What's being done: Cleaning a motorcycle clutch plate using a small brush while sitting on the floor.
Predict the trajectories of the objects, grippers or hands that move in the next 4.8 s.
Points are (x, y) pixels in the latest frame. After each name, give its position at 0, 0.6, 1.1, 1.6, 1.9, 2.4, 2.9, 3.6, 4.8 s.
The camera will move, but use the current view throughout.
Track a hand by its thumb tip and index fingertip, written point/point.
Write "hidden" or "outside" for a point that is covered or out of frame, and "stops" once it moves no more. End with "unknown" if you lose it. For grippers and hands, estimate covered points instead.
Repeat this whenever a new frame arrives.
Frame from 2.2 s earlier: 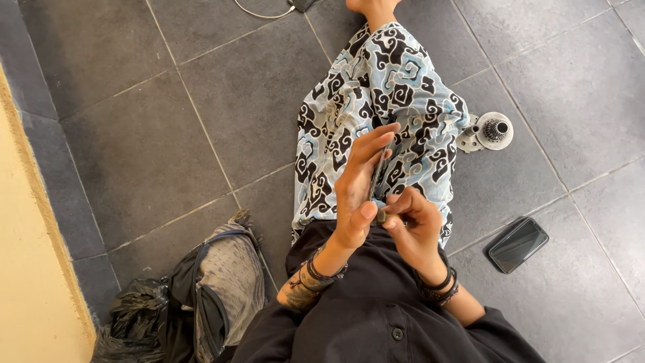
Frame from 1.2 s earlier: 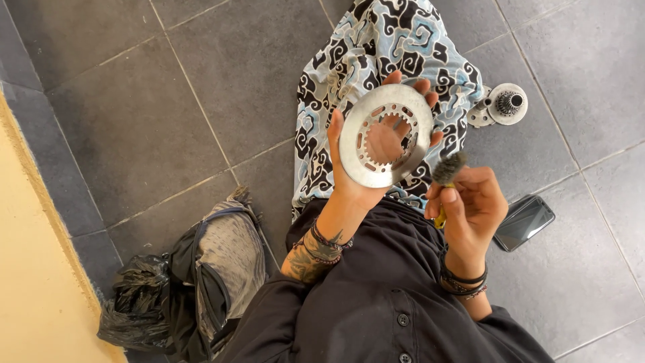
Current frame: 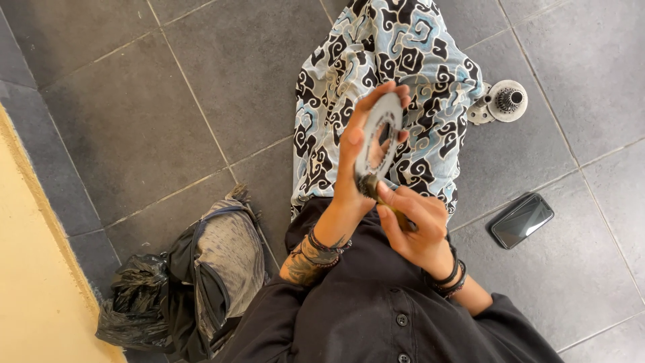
silver toothed clutch plate: (379, 143) (377, 145) (385, 146) (387, 147) (370, 144) (374, 148) (374, 156) (379, 154) (392, 157)
small yellow-handled brush: (389, 206) (390, 205) (394, 202) (396, 198) (384, 208) (384, 198) (388, 192) (387, 201) (400, 195)
left hand: (355, 128)/(392, 83) (350, 136)/(388, 84) (357, 144)/(400, 88) (357, 140)/(399, 85) (326, 139)/(377, 81) (347, 166)/(381, 86) (357, 177)/(377, 97) (362, 176)/(389, 95) (358, 190)/(421, 98)
right hand: (383, 203)/(376, 185) (383, 203)/(376, 184) (384, 200)/(381, 180) (384, 193)/(381, 173) (378, 204)/(370, 186) (379, 199)/(383, 174) (381, 193)/(382, 163) (380, 204)/(380, 176) (391, 193)/(398, 171)

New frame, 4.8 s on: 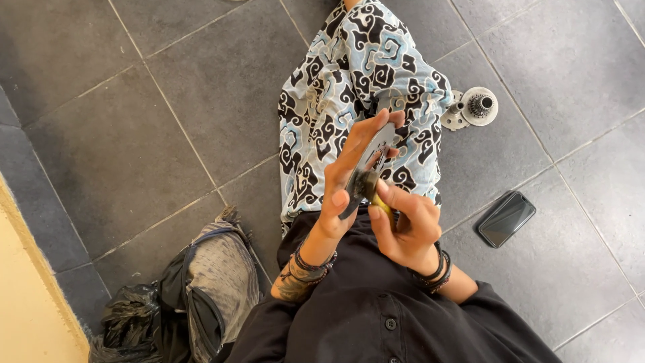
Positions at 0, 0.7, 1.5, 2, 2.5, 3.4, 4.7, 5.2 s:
silver toothed clutch plate: (368, 169) (363, 166) (359, 166) (366, 169) (356, 169) (350, 162) (351, 166) (339, 164)
small yellow-handled brush: (382, 205) (375, 210) (378, 198) (387, 188) (378, 194) (373, 211) (365, 213) (360, 220)
left hand: (337, 202)/(390, 113) (336, 200)/(383, 109) (339, 193)/(376, 106) (345, 204)/(381, 112) (333, 198)/(370, 107) (330, 180)/(355, 101) (329, 191)/(355, 104) (311, 189)/(341, 102)
right hand: (373, 204)/(378, 182) (363, 212)/(368, 191) (376, 201)/(378, 176) (385, 190)/(389, 164) (376, 193)/(374, 168) (366, 210)/(364, 189) (360, 213)/(356, 191) (353, 220)/(348, 201)

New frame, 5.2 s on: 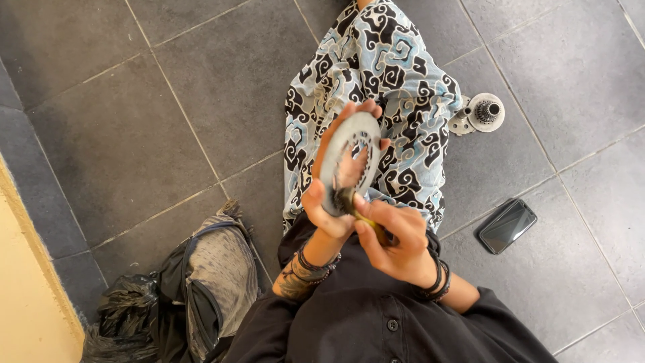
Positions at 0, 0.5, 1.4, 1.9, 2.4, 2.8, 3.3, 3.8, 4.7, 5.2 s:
silver toothed clutch plate: (350, 163) (345, 163) (345, 164) (350, 174) (356, 178) (354, 177) (352, 174) (362, 181) (372, 174) (373, 177)
small yellow-handled brush: (367, 220) (389, 196) (386, 201) (388, 198) (392, 192) (389, 191) (392, 182) (405, 174) (410, 171) (420, 164)
left hand: (321, 187)/(354, 101) (307, 181)/(348, 104) (312, 189)/(347, 109) (327, 207)/(352, 125) (335, 229)/(356, 129) (334, 230)/(351, 128) (319, 222)/(349, 123) (326, 230)/(366, 135) (344, 234)/(386, 133) (345, 224)/(392, 131)
right hand: (359, 220)/(355, 201) (383, 195)/(379, 175) (380, 203)/(381, 181) (382, 199)/(386, 176) (389, 191)/(389, 171) (390, 191)/(385, 177) (389, 182)/(391, 157) (403, 170)/(400, 156) (404, 170)/(405, 153) (413, 159)/(429, 139)

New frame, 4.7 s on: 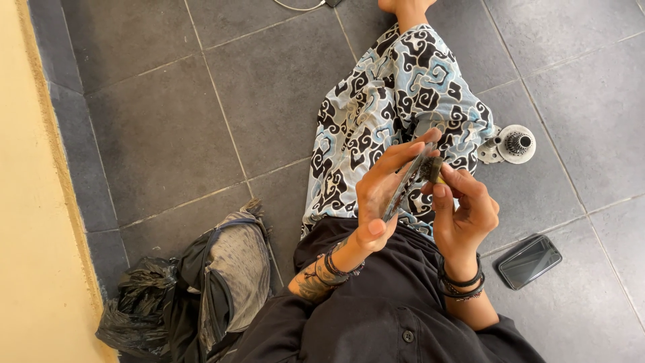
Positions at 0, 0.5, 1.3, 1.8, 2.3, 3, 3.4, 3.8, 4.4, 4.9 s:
silver toothed clutch plate: (407, 182) (408, 185) (424, 188) (423, 191) (417, 190) (417, 187) (413, 182) (404, 179) (396, 171) (396, 167)
small yellow-handled brush: (442, 184) (453, 179) (448, 201) (459, 188) (436, 203) (442, 192) (428, 196) (415, 199) (401, 210) (405, 207)
left hand: (375, 236)/(425, 144) (378, 226)/(431, 143) (393, 230)/(454, 151) (390, 229)/(450, 150) (384, 223)/(444, 147) (382, 213)/(441, 143) (376, 212)/(434, 138) (373, 203)/(421, 129) (373, 186)/(411, 118) (377, 178)/(410, 112)
right hand: (436, 182)/(439, 166) (447, 172)/(465, 154) (436, 205)/(440, 201) (452, 189)/(451, 185) (427, 200)/(430, 200) (432, 191)/(433, 187) (421, 196)/(421, 191) (408, 200)/(407, 196) (397, 212)/(397, 206) (400, 207)/(399, 199)

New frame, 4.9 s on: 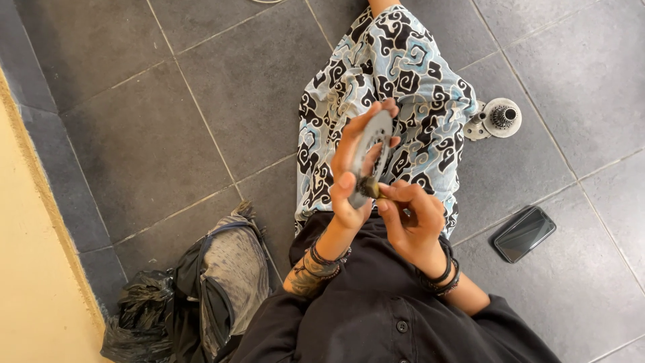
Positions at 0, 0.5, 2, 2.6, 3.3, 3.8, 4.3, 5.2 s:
silver toothed clutch plate: (370, 158) (376, 158) (368, 162) (368, 166) (366, 175) (366, 174) (389, 188) (392, 184)
small yellow-handled brush: (387, 197) (385, 198) (422, 170) (425, 165) (407, 186) (406, 188) (445, 156) (431, 170)
left hand: (350, 172)/(380, 100) (343, 158)/(389, 102) (334, 169)/(377, 108) (331, 179)/(375, 109) (341, 202)/(368, 123) (340, 207)/(370, 122) (358, 216)/(405, 138) (361, 211)/(414, 141)
right hand: (382, 197)/(381, 190) (378, 195)/(377, 191) (398, 179)/(397, 180) (406, 169)/(407, 170) (400, 183)/(401, 179) (395, 188)/(398, 185) (420, 162)/(422, 158) (405, 180)/(408, 195)

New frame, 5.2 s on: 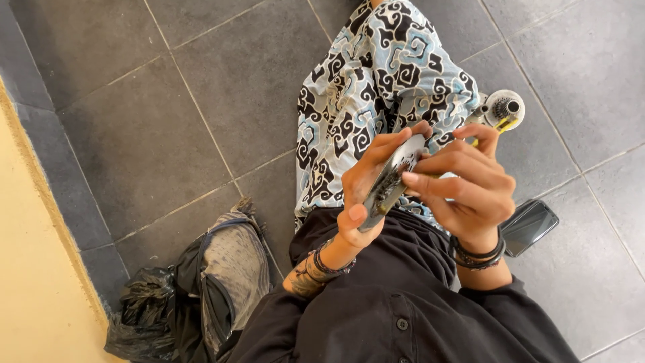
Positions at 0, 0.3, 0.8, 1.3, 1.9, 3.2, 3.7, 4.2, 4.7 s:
small yellow-handled brush: (431, 166) (428, 170) (439, 160) (444, 153) (434, 168) (432, 164) (416, 193) (423, 169) (433, 164)
left hand: (360, 209)/(414, 137) (364, 206)/(415, 135) (367, 212)/(412, 139) (367, 213)/(411, 140) (358, 227)/(411, 138) (361, 228)/(410, 134) (355, 227)/(411, 134) (356, 219)/(410, 134) (352, 220)/(406, 134)
right hand: (404, 177)/(407, 191) (402, 185)/(400, 193) (408, 172)/(416, 176) (416, 166)/(426, 165) (417, 176)/(417, 168) (418, 168)/(421, 165) (399, 194)/(404, 187) (413, 170)/(415, 166) (421, 162)/(421, 159)

